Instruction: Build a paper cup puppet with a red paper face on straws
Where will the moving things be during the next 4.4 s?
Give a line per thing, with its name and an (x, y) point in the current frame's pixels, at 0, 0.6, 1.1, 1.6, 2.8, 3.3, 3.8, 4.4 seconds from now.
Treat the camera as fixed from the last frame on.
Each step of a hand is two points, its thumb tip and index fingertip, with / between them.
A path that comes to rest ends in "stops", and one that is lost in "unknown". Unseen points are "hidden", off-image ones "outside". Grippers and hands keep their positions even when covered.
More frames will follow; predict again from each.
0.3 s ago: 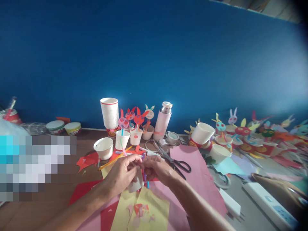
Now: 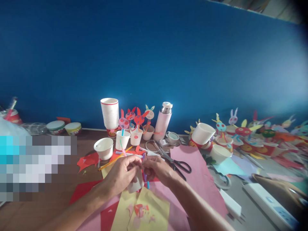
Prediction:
paper cup puppet with red face and straws: (136, 180) (134, 177) (135, 177) (135, 177) (135, 177) (135, 177) (136, 173) (134, 176)
left hand: (140, 167)/(142, 170) (137, 160)/(137, 163) (139, 160)/(138, 161) (141, 158)/(142, 158) (139, 156)/(140, 160) (139, 157)/(140, 160) (134, 155)/(139, 150) (132, 152)/(135, 155)
right hand: (143, 164)/(144, 168) (142, 158)/(140, 164) (142, 161)/(139, 164) (143, 162)/(140, 166) (141, 162)/(137, 165) (141, 163)/(137, 164) (146, 159)/(144, 163) (142, 169)/(139, 160)

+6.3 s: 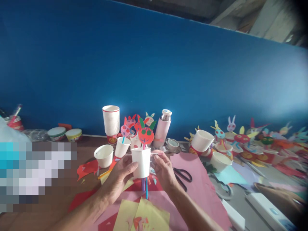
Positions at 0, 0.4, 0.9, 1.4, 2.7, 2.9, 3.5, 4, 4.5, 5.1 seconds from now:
left hand: (138, 161)/(141, 155) (141, 165)/(138, 152) (135, 159)/(135, 158) (131, 158)/(131, 159) (128, 152)/(131, 154) (127, 151)/(130, 153) (130, 154)/(133, 156) stops
right hand: (156, 156)/(155, 154) (146, 168)/(144, 155) (145, 168)/(144, 153) (146, 168)/(145, 154) (148, 163)/(145, 157) (154, 157)/(151, 154) (155, 155)/(154, 158) (156, 155)/(154, 155) (155, 155)/(153, 156) (165, 148)/(161, 148)

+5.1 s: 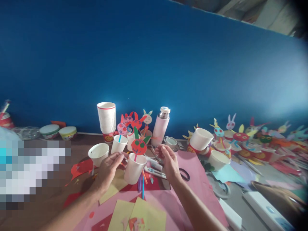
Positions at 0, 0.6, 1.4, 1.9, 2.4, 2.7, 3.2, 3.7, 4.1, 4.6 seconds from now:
paper cup puppet with red face and straws: (135, 168) (134, 164) (130, 158) (131, 159) (131, 159) (131, 159) (131, 160) (132, 162) (134, 165) (139, 164)
left hand: (125, 155)/(128, 157) (121, 152)/(125, 153) (115, 147)/(119, 147) (116, 148)/(120, 149) (116, 147)/(119, 148) (115, 147)/(119, 148) (117, 148)/(120, 150) (118, 150)/(122, 152) (121, 153)/(125, 154) (126, 156)/(129, 156)
right hand: (162, 147)/(159, 147) (154, 170)/(153, 174) (158, 176)/(152, 178) (154, 178)/(150, 182) (140, 206)/(136, 209) outside outside outside outside (131, 206)/(124, 210)

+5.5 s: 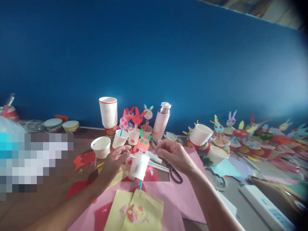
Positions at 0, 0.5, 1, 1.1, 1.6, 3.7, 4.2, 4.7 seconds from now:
black-handled scissors: (172, 171) (172, 171) (172, 171) (172, 171) (170, 162) (177, 151) (179, 149) (178, 152)
clear tape roll: (128, 165) (128, 165) (128, 165) (128, 165) (128, 165) (126, 161) (112, 155) (142, 144)
left hand: (129, 151)/(131, 148) (139, 164)/(141, 162) (137, 159)/(138, 160) (137, 160)/(138, 161) (158, 213)/(151, 224) (125, 163)/(128, 162) (111, 158)/(111, 158) (136, 139)/(145, 137)
right hand: (157, 150)/(156, 153) (150, 156)/(147, 157) (147, 156)/(143, 156) (155, 152)/(151, 154) (174, 163)/(173, 162) (180, 154)/(175, 152) (182, 152)/(176, 148) (187, 158)/(174, 155)

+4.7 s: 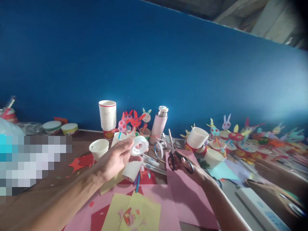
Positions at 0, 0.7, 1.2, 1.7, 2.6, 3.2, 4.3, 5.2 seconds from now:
black-handled scissors: (174, 154) (173, 158) (179, 152) (182, 147) (177, 162) (175, 166) (183, 174) (183, 174)
clear tape roll: (140, 146) (157, 151) (160, 152) (157, 150) (162, 157) (158, 153) (155, 149) (148, 149)
tangled white tape strip: (159, 148) (162, 159) (161, 160) (161, 165) (160, 183) (161, 178) (162, 171) (162, 178)
left hand: (134, 141)/(143, 139) (155, 148)/(154, 149) (159, 152)/(161, 157) (151, 143)/(158, 148) (159, 150)/(164, 156) (153, 142)/(162, 147) (150, 140)/(158, 144) (147, 137)/(151, 142)
right hand: (183, 160)/(171, 158) (182, 164)/(169, 163) (184, 158)/(170, 155) (189, 147)/(182, 144) (175, 163)/(174, 159) (177, 167)/(175, 164) (165, 175)/(169, 179) (168, 185)/(168, 185)

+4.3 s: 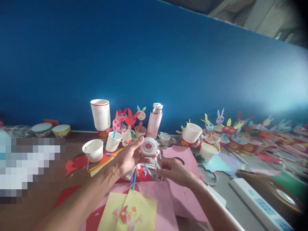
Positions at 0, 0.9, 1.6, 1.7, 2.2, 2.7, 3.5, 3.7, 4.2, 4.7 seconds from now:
clear tape roll: (149, 147) (142, 147) (135, 188) (142, 190) (127, 197) stops
tangled white tape strip: (156, 168) (157, 175) (158, 150) (159, 150) (154, 154) (143, 161) (141, 164) (144, 164) (152, 160) (146, 161)
left hand: (144, 138)/(152, 141) (141, 135)/(145, 140) (148, 190)/(144, 191) (145, 198)/(144, 193) (144, 179)/(143, 187) (147, 174)/(143, 177) (132, 170)/(133, 175) (124, 161)/(123, 165) (109, 146)/(108, 148) (118, 157)/(119, 161)
right hand: (160, 171)/(164, 175) (164, 181)/(164, 181) (167, 162)/(168, 167) (166, 161)/(167, 165) (158, 168)/(160, 173) (148, 177)/(153, 181) (148, 182)/(151, 186) (151, 177)/(156, 181) (161, 168)/(164, 172) (156, 171)/(157, 175)

